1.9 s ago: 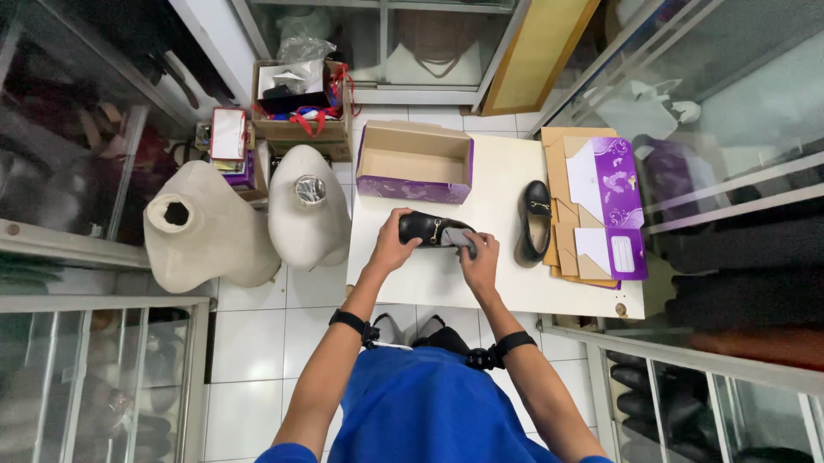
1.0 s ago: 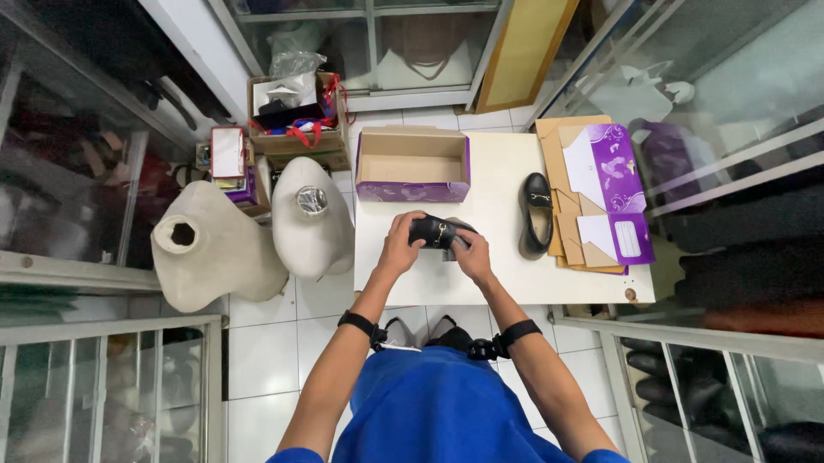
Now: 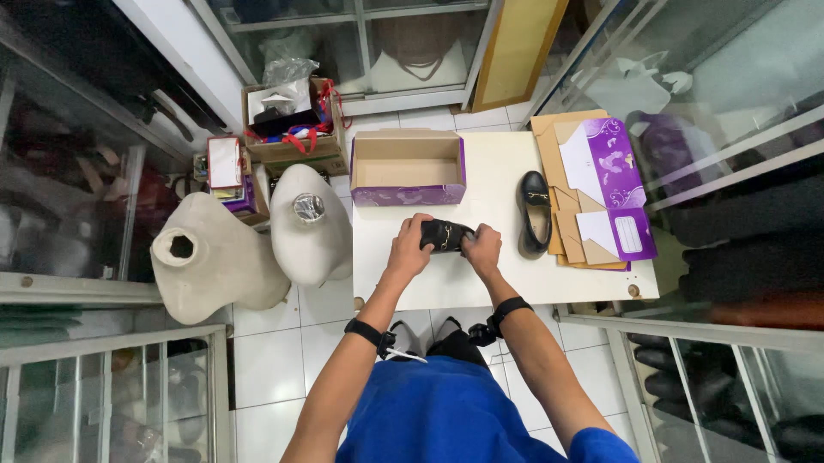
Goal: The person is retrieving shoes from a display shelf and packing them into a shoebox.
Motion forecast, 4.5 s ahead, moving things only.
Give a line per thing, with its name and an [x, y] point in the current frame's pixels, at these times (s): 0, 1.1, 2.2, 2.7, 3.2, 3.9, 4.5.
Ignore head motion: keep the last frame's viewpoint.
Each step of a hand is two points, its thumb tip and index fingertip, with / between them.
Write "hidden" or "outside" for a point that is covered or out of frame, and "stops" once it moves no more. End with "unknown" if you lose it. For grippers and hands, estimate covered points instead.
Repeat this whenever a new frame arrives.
black loafer with gold buckle: [445, 235] [441, 240] [428, 246] [418, 177] [385, 149] [374, 157] [376, 158]
gray cleaning cloth: [467, 242] [466, 238] hidden [442, 229] stops
left hand: [431, 249]/[428, 218] [423, 251]/[412, 221] [416, 266]/[398, 244] [377, 191]/[365, 176] [369, 189]/[360, 167] [359, 185]/[359, 172] [367, 186]/[364, 164]
right hand: [465, 233]/[475, 239] [462, 228]/[466, 234] [447, 265]/[472, 221] [450, 188]/[473, 151] [394, 155]/[412, 121] [394, 170]/[390, 153] [395, 166]/[393, 159]

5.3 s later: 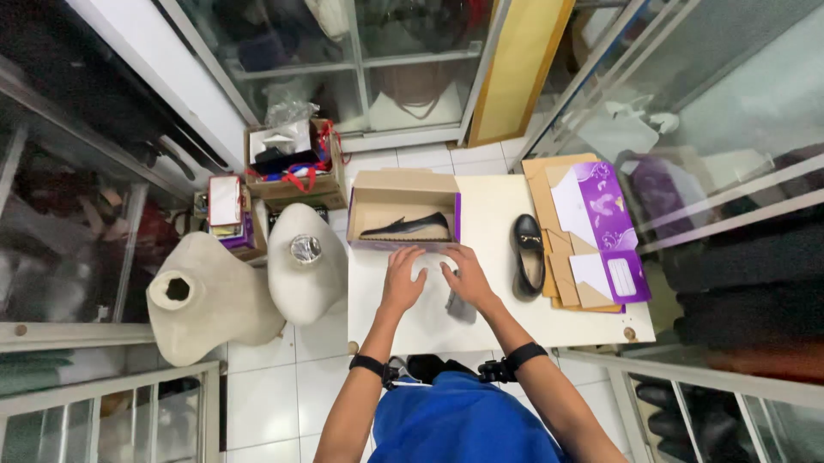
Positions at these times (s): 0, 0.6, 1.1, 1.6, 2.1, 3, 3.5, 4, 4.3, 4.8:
black loafer with gold buckle: [528, 255] [525, 254] [518, 242] [503, 254] [504, 274] [474, 296] [508, 293] stops
gray cleaning cloth: [460, 305] [462, 289] [452, 284] [448, 291] [431, 297] [404, 291] [428, 283] [457, 290] [459, 289] [462, 295]
left hand: [425, 271]/[422, 250] [470, 317]/[461, 290] [466, 320]/[455, 292] [465, 322]/[446, 296] [447, 320]/[432, 301] [401, 311]/[389, 289] [421, 299]/[414, 273] [449, 276]/[437, 255] [452, 268]/[443, 250] [445, 262]/[438, 254]
right hand: [441, 265]/[442, 250] [509, 301]/[519, 275] [501, 288]/[504, 267] [500, 285]/[505, 278] [474, 300]/[482, 298] [441, 304]/[439, 304] [436, 291]/[436, 280] [462, 269]/[456, 269] [461, 273]/[464, 275] [463, 272]/[461, 263]

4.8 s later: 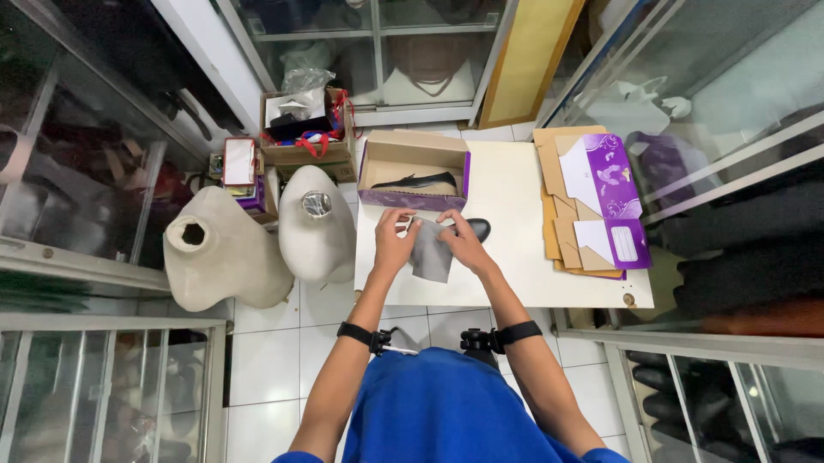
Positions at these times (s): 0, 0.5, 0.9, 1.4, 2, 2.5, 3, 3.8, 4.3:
black loafer with gold buckle: [474, 231] [474, 231] [450, 229] [434, 248] [430, 240] [431, 248] [431, 250] [437, 246] [457, 244]
gray cleaning cloth: [431, 250] [431, 256] [444, 259] [462, 238] [469, 236] [433, 242] [425, 258] [461, 231] [454, 238]
left hand: [420, 221]/[414, 212] [433, 235]/[431, 227] [439, 243]/[424, 215] [420, 277]/[407, 248] [413, 270]/[400, 240] [415, 273]/[403, 243] [409, 277]/[396, 247] [418, 265]/[406, 245] [445, 260]/[435, 224]
right hand: [440, 233]/[439, 224] [438, 242]/[438, 224] [448, 256]/[450, 235] [467, 252]/[469, 223] [464, 256]/[452, 225] [443, 266]/[421, 242] [445, 285]/[415, 265] [460, 246]/[461, 222] [456, 246]/[455, 229]

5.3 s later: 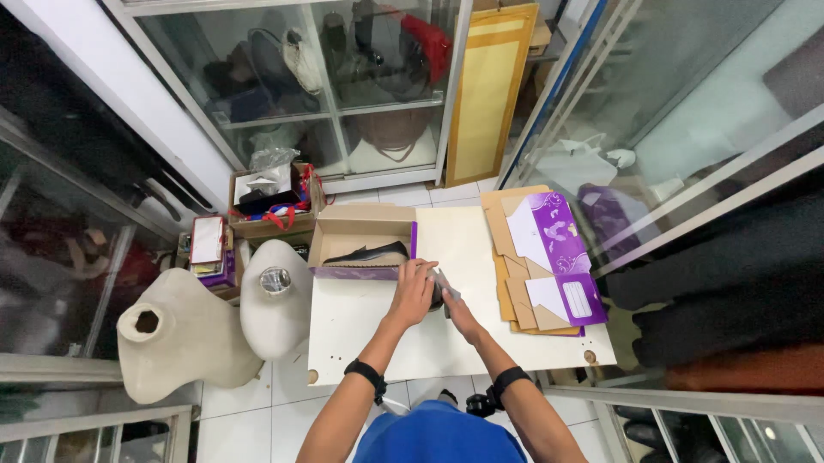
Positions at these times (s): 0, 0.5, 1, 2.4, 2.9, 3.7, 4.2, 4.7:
black loafer with gold buckle: [434, 293] [421, 296] [416, 307] [412, 327] [429, 318] [416, 327] [410, 329] [417, 323]
gray cleaning cloth: [444, 287] [432, 286] [441, 294] [437, 312] [408, 319] [436, 303] [427, 313] [414, 313]
left hand: [431, 278]/[435, 262] [410, 282]/[411, 268] [415, 324]/[401, 280] [400, 352]/[387, 315] stops
right hand: [443, 289]/[439, 280] [430, 295]/[423, 279] [435, 306]/[435, 289] [453, 339]/[429, 316] [427, 351]/[403, 323] [430, 333]/[416, 314] [438, 333]/[423, 317] [424, 335]/[408, 320]

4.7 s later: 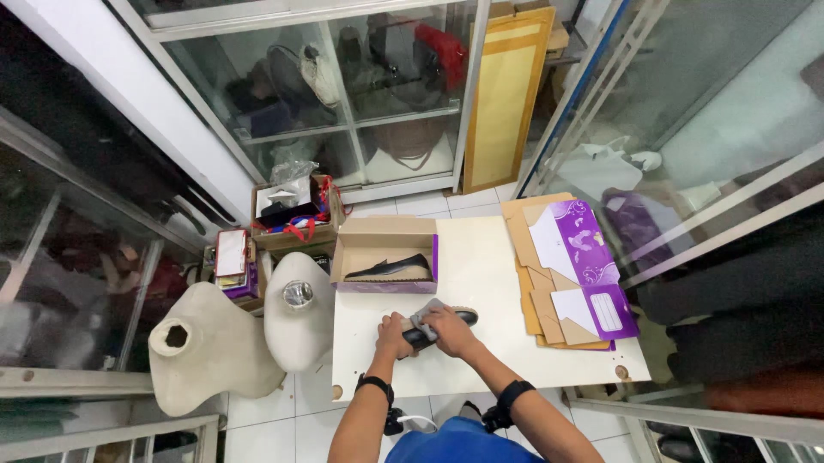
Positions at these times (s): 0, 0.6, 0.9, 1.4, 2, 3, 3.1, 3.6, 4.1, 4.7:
black loafer with gold buckle: [431, 328] [437, 328] [436, 320] [445, 317] [439, 326] [433, 330] [434, 330] [447, 311] [426, 320] [434, 328]
gray cleaning cloth: [427, 318] [478, 313] [474, 298] [426, 321] [439, 316] [472, 326] [470, 326] [468, 301] [451, 310] [414, 325]
left hand: [418, 358]/[403, 321] [419, 359]/[403, 323] [422, 353]/[401, 318] [427, 344]/[409, 316] [427, 354]/[409, 321] [446, 357]/[437, 315] [448, 357]/[437, 315] [457, 317]/[447, 297] [426, 329]/[414, 306] [411, 351]/[395, 326]
right hand: [438, 338]/[422, 324] [484, 327]/[476, 305] [477, 304]/[474, 295] [442, 346]/[416, 325] [453, 339]/[426, 319] [469, 333]/[467, 306] [468, 333]/[466, 307] [467, 314]/[458, 286] [462, 331]/[448, 294] [431, 351]/[400, 323]

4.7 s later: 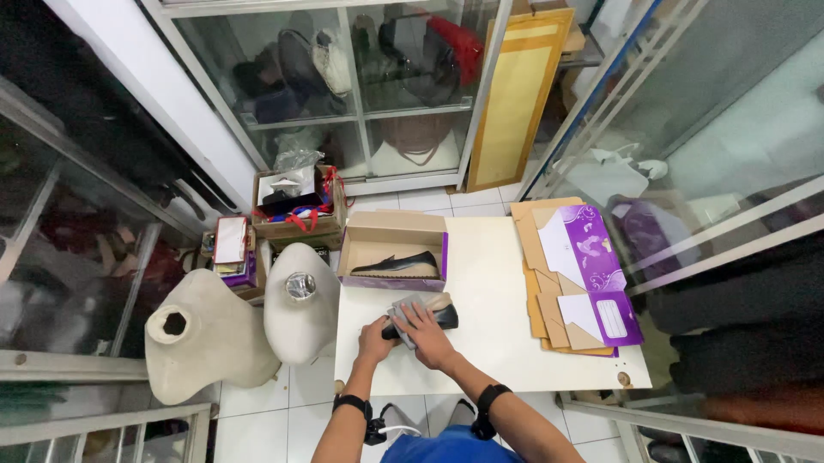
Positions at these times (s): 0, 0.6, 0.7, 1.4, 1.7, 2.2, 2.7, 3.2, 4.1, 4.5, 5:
black loafer with gold buckle: [426, 319] [413, 310] [409, 308] [423, 309] [408, 310] [413, 310] [416, 312] [424, 316] [422, 315] [413, 319] [414, 319]
gray cleaning cloth: [407, 316] [441, 293] [440, 291] [459, 306] [438, 304] [441, 296] [444, 293] [460, 296] [453, 290] [442, 293] [445, 305]
left hand: [402, 341]/[387, 317] [391, 317]/[394, 300] [392, 319]/[393, 299] [394, 316]/[394, 297] [388, 321]/[387, 295] [383, 324]/[387, 288] [394, 327]/[396, 294] [406, 328]/[402, 296] [404, 330]/[396, 306] [400, 327]/[394, 305] [399, 324]/[395, 302]
right hand: [424, 343]/[393, 314] [440, 319]/[422, 291] [435, 320]/[419, 293] [460, 332]/[462, 295] [446, 333]/[429, 301] [450, 322]/[427, 295] [451, 319]/[429, 292] [462, 303]/[459, 291] [449, 293]/[447, 288] [441, 321]/[428, 296] [451, 341]/[433, 314]

